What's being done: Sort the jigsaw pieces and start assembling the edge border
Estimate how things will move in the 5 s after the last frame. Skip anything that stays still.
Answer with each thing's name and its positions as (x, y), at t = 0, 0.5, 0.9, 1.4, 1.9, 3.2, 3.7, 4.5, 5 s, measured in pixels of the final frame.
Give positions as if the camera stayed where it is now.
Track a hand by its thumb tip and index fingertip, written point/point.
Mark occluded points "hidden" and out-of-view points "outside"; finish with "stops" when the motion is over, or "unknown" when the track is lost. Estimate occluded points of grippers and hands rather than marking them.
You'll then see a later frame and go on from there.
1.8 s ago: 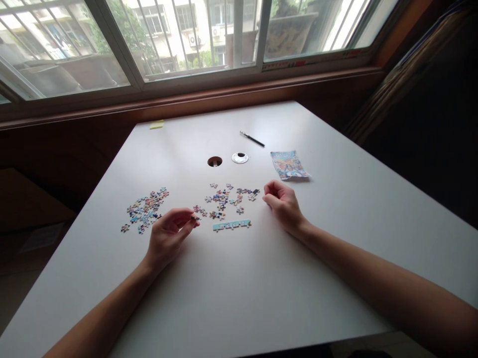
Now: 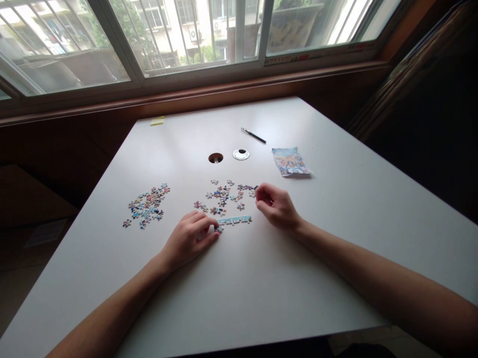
right hand: (259, 203)/(259, 203) (244, 250)/(224, 234) (242, 250)/(220, 231) (242, 250)/(221, 231) (242, 250)/(221, 231) (241, 251)/(220, 230) (243, 235)/(231, 228) (251, 214)/(246, 218) (253, 214)/(247, 219)

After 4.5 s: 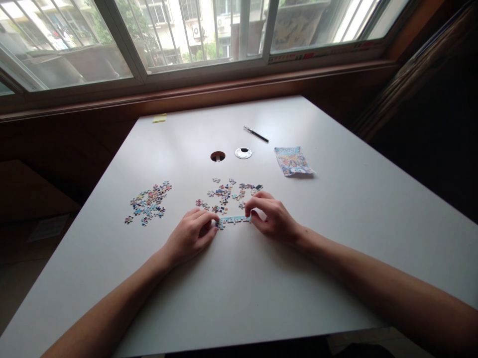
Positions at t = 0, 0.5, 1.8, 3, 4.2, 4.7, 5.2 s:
left hand: (216, 228)/(220, 224) (215, 227)/(220, 223) (200, 239)/(199, 238) (200, 237)/(197, 237) (201, 237)/(198, 237) (207, 223)/(211, 217) (218, 222)/(215, 199)
right hand: (254, 213)/(248, 217) (255, 212)/(249, 218) (262, 208)/(257, 206) stops

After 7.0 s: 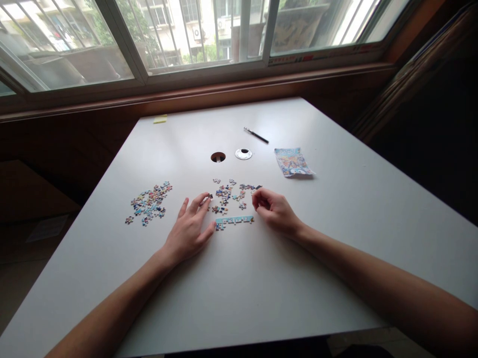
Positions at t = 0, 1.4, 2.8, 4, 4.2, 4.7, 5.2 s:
left hand: (213, 221)/(214, 198) (204, 216)/(212, 216) (209, 224)/(216, 224) (205, 231)/(211, 232) (205, 230)/(210, 233) (209, 225)/(212, 229) (210, 225)/(211, 227)

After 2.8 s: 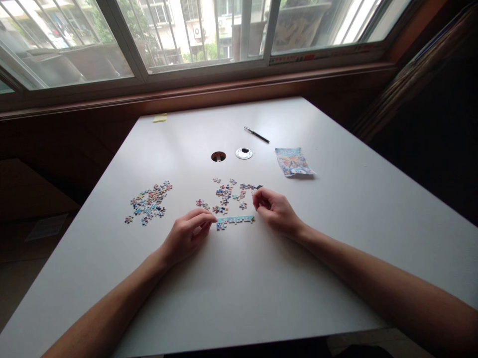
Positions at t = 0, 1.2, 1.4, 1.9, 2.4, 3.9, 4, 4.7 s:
left hand: (209, 224)/(217, 224) (205, 230)/(211, 232) (205, 230)/(210, 233) (209, 225)/(212, 229) (210, 225)/(211, 227) (210, 228)/(217, 226) stops

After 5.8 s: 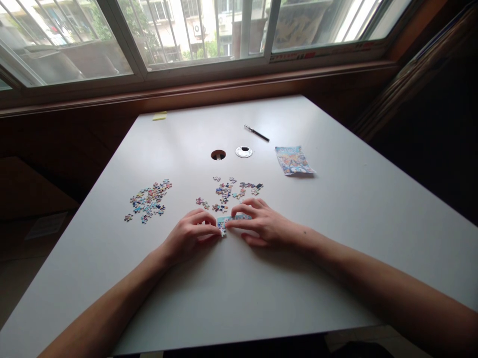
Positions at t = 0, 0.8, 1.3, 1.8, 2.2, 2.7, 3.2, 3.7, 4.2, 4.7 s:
left hand: (218, 235)/(222, 237) (218, 235)/(224, 235) (218, 235)/(221, 223) (214, 233)/(218, 226) (192, 211)/(196, 204) (199, 215)/(202, 212) (200, 215)/(206, 214) stops
right hand: (245, 234)/(227, 226) (245, 234)/(227, 226) (246, 235)/(227, 226) (244, 235)/(227, 226) (263, 185)/(261, 189) (262, 187)/(260, 190) stops

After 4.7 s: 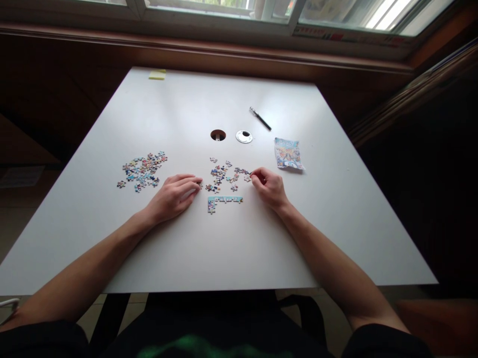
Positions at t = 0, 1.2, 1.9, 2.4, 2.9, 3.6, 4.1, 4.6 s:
dark patterned jigsaw piece: (201, 186) (199, 198) (207, 208) (214, 217) (213, 219) (213, 220) (219, 203) (215, 210)
left hand: (195, 194)/(201, 193) (193, 201)/(196, 203) (203, 213)/(210, 218) (207, 220)/(214, 224) (207, 221)/(211, 224) (206, 221)/(210, 224) (199, 208)/(206, 208) (201, 210)/(204, 211)
right hand: (254, 177)/(252, 180) (254, 177)/(252, 180) (224, 215)/(220, 210) (218, 219)/(217, 219) (219, 219)/(220, 219) (219, 220)/(219, 222) (225, 206)/(227, 208) (223, 211)/(222, 213)

